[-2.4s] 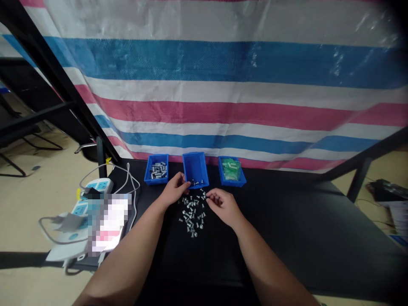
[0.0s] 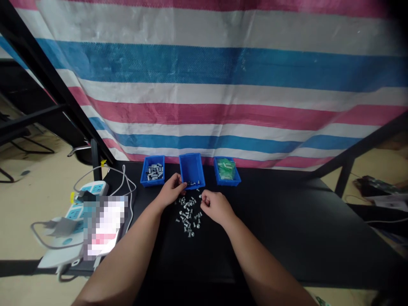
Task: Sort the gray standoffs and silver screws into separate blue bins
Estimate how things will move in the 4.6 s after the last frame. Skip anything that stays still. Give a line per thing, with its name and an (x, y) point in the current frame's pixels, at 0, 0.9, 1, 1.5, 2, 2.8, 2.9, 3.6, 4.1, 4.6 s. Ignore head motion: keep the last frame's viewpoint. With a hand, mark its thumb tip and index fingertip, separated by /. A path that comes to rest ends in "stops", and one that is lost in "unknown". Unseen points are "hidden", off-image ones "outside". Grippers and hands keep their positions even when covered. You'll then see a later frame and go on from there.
right hand: (204, 202)/(203, 202) (202, 198)/(203, 198) (202, 195)/(202, 190) (202, 201)/(201, 201) (203, 196)/(200, 193) (201, 197)/(198, 194) (201, 196)/(199, 195) (200, 200)/(199, 197) (205, 214)/(202, 216) (201, 210)/(198, 209)

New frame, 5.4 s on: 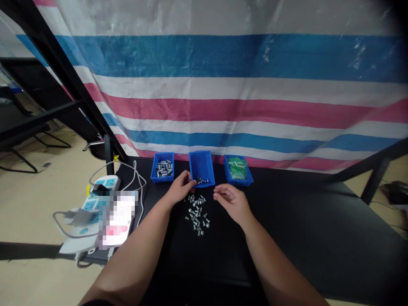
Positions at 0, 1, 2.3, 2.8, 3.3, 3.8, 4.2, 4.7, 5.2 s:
silver screw: hidden hidden (206, 216) (206, 216) (206, 216) (210, 204) hidden hidden hidden
silver screw: hidden hidden (208, 222) (208, 222) (208, 222) (208, 222) (206, 224) (211, 210) hidden
right hand: (215, 196)/(215, 190) (216, 193)/(214, 182) (207, 202)/(203, 199) (212, 201)/(213, 198) (208, 214)/(206, 210) (210, 204)/(208, 202) (209, 225)/(207, 220) (212, 211)/(209, 206) (208, 206)/(202, 200)

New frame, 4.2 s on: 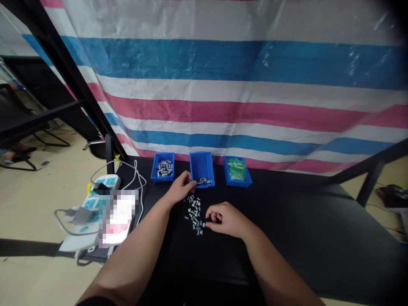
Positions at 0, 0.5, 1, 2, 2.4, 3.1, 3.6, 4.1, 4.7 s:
silver screw: (205, 224) (210, 210) hidden hidden hidden hidden hidden hidden hidden
right hand: (208, 224)/(207, 220) (212, 211)/(208, 206) (207, 206)/(202, 200) (210, 196)/(209, 190) (206, 210)/(202, 212) (211, 194)/(207, 190) (205, 208)/(203, 210) (208, 226)/(206, 221) (211, 197)/(209, 190)

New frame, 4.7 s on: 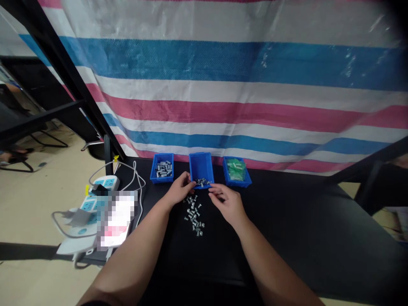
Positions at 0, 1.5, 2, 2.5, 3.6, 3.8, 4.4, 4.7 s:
silver screw: hidden (198, 202) (201, 201) (209, 190) hidden hidden hidden hidden
right hand: (211, 198)/(208, 191) (204, 204)/(201, 203) (205, 202)/(201, 193) (210, 197)/(208, 191) (207, 200)/(203, 193) (201, 211)/(197, 208) (208, 199)/(208, 187) (209, 214)/(207, 213)

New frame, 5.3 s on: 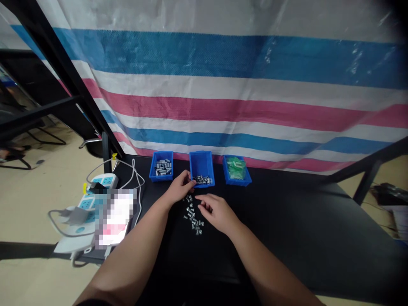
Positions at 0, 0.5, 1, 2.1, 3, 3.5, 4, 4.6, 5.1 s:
right hand: (201, 205)/(195, 197) (201, 204)/(199, 205) (198, 202)/(190, 195) (195, 208)/(190, 209) (194, 207)/(192, 208) (198, 209)/(194, 210) (198, 201)/(190, 194) (205, 197)/(200, 194) (191, 205)/(179, 201)

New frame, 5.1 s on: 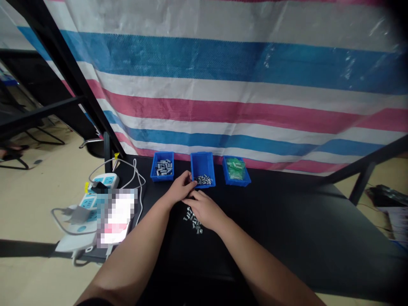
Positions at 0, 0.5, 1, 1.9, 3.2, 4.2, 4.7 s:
right hand: (191, 204)/(180, 200) (208, 192)/(203, 186) (207, 223)/(206, 221) (204, 223)/(199, 217) (208, 204)/(208, 201) (206, 221)/(208, 218) (201, 245)/(202, 238)

